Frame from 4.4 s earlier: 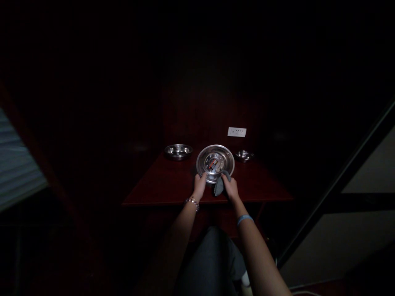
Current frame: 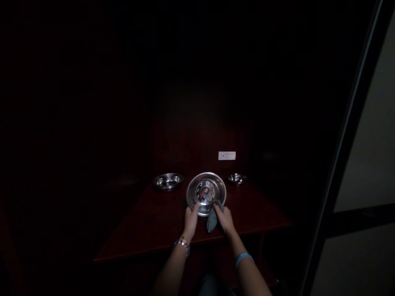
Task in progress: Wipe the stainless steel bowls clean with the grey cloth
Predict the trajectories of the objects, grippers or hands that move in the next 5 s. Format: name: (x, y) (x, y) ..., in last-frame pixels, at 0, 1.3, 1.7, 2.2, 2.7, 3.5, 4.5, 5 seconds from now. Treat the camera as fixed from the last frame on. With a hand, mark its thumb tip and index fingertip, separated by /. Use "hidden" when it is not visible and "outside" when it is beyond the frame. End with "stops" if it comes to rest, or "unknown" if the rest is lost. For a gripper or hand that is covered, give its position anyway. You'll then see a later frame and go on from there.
grey cloth: (212, 218) (213, 218) (213, 218) (213, 217) (213, 217) (214, 216) (222, 210) (225, 207)
left hand: (200, 203)/(201, 201) (200, 203)/(200, 200) (199, 203)/(200, 201) (200, 204)/(200, 201) (200, 204)/(200, 200) (200, 204)/(189, 194) (201, 208)/(203, 210) (193, 198)/(196, 195)

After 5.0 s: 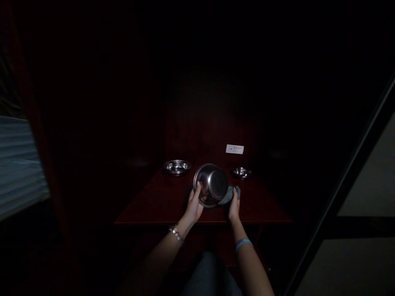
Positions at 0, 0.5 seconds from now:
large stainless steel bowl: (210, 184) (207, 194)
left hand: (200, 184)/(202, 181) (194, 191)/(197, 187)

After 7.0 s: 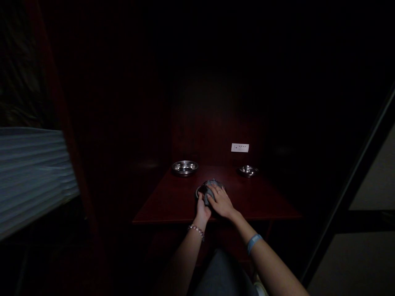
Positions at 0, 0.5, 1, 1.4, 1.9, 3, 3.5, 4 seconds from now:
grey cloth: (210, 191) (208, 186) (213, 184) (218, 184) (222, 182) (206, 192) (207, 193) (219, 196)
right hand: (208, 197)/(207, 186) (205, 186)/(206, 180) (212, 181)/(215, 178) (215, 182)/(218, 179) (218, 182)/(222, 180) (202, 196)/(202, 191) (210, 209)/(203, 201) (221, 212)/(216, 197)

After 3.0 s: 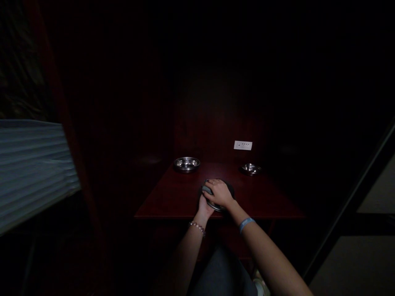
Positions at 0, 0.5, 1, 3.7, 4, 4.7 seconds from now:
grey cloth: (207, 189) (209, 190) (221, 193) (233, 195) (241, 194) (238, 192)
right hand: (204, 192)/(204, 188) (212, 206)/(204, 198) (223, 209)/(218, 194) (239, 197)/(236, 190) (253, 189)/(239, 186) (248, 187)/(235, 185)

